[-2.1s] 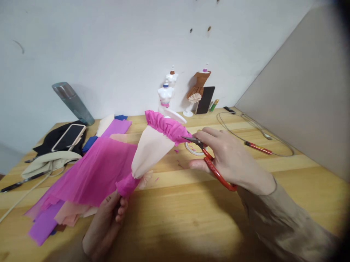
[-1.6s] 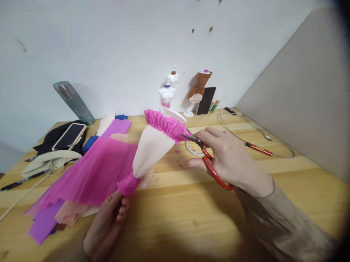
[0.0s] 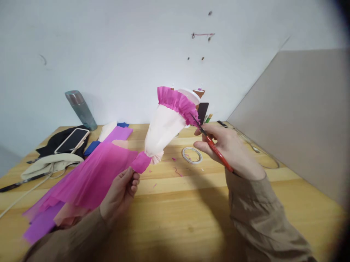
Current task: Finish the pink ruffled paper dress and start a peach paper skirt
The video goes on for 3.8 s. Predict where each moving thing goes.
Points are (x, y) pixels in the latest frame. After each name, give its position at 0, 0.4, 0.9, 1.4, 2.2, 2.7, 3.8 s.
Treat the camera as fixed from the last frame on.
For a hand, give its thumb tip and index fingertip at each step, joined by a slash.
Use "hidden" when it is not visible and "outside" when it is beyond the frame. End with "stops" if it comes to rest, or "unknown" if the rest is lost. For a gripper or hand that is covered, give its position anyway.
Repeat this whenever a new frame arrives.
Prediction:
mini mannequin in pink ruffled paper dress: (164, 127) (165, 132) (162, 142) (179, 148) (178, 158) (178, 159) (167, 155)
scissors with red and yellow handles: (211, 143) (213, 142) (228, 140) (223, 128) (220, 132) (216, 133) (217, 149)
left hand: (133, 171)/(134, 173) (138, 170)/(136, 173) (139, 180)/(139, 183) (154, 182)/(150, 194) (175, 186)/(183, 174) (179, 185)/(184, 185) (168, 173)/(171, 171)
right hand: (190, 142)/(197, 139) (193, 138)/(201, 138) (204, 136)/(205, 134) (203, 128)/(208, 126) (199, 129)/(203, 127) (197, 129)/(200, 130) (199, 154)/(194, 131)

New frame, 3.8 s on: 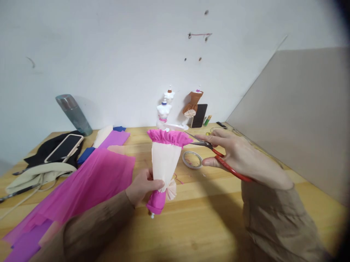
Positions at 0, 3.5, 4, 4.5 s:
scissors with red and yellow handles: (220, 156) (227, 163) (229, 164) (230, 165)
right hand: (200, 163)/(194, 137) (205, 171)/(200, 151) (207, 174)/(197, 152) (209, 174)/(201, 155)

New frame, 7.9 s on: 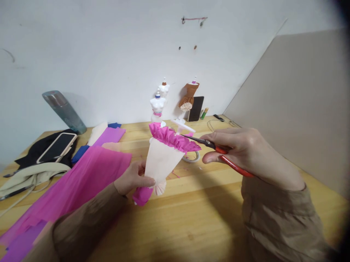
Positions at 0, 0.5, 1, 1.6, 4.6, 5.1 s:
mini mannequin in pink ruffled paper dress: (162, 159) (156, 150) (151, 142) (149, 139) (144, 127) (144, 127)
scissors with red and yellow handles: (223, 155) (245, 142) (238, 143) (230, 144) (162, 215) (162, 215)
right hand: (200, 159)/(197, 145) (217, 145)/(216, 134) unknown

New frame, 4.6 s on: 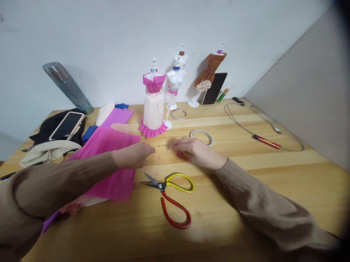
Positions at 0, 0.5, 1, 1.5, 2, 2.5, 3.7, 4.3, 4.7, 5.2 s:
scissors with red and yellow handles: (171, 194) (171, 194) (171, 194) (176, 208) (166, 191) (177, 194) (178, 205) stops
small pink paper scraps: (178, 156) (178, 156) (178, 156) (178, 156) (178, 156) (178, 156) (176, 153) (174, 149) (181, 144) hidden
left hand: (145, 161)/(149, 161) (158, 166)/(162, 160) (157, 178)/(158, 170) (156, 149)/(157, 155) (160, 149)/(161, 154) (151, 149)/(153, 153) unknown
right hand: (177, 151)/(168, 151) (205, 147)/(196, 147) (192, 157)/(186, 153) (166, 192)/(148, 189) (168, 200)/(159, 192) (182, 200)/(163, 189) (176, 160)/(173, 154) (172, 148)/(175, 150) (179, 140)/(183, 145) (196, 128)/(202, 136)

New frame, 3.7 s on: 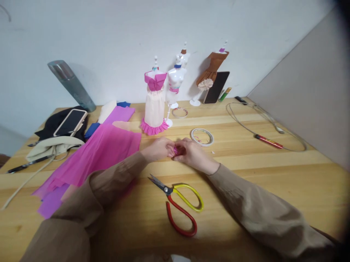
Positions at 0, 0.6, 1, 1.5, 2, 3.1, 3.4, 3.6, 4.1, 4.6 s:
mini mannequin in pink ruffled paper dress: (155, 105) (155, 105) (155, 105) (155, 105) (155, 105) (154, 110) (157, 110) (152, 110) (150, 112) (153, 111)
small pink paper scraps: (177, 151) (174, 146) (183, 141) hidden hidden (196, 140) stops
right hand: (176, 157)/(174, 152) (172, 145)/(176, 148) (179, 138)/(183, 143) (197, 126)/(202, 134) unknown

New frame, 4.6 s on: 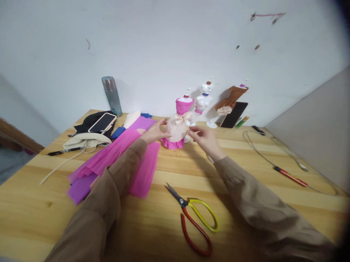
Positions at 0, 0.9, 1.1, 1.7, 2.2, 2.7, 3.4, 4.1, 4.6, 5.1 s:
magenta crepe paper sheet: (118, 154) (118, 154) (118, 154) (119, 163) (120, 155) (104, 142) (107, 156) (86, 170) stops
peach crepe paper sheet: (99, 183) (99, 183) (99, 183) (99, 183) (99, 183) (99, 183) (99, 183) (117, 150) (122, 126) (149, 180)
left hand: (173, 136)/(172, 120) (168, 131)/(169, 128) (165, 132)/(165, 125) (148, 163)/(145, 148) (126, 133)/(121, 138) (119, 124)/(116, 122) (125, 139)/(121, 142) (120, 141)/(112, 142) (113, 119)/(113, 123) (159, 175)/(162, 183)
right hand: (190, 130)/(190, 129) (185, 135)/(185, 137) (188, 138)/(187, 137) (174, 189)/(168, 190) (175, 202)/(164, 197) (173, 202)/(165, 199) (173, 201)/(164, 198) (172, 201)/(164, 198) (173, 199)/(164, 191) (161, 178)/(154, 170)

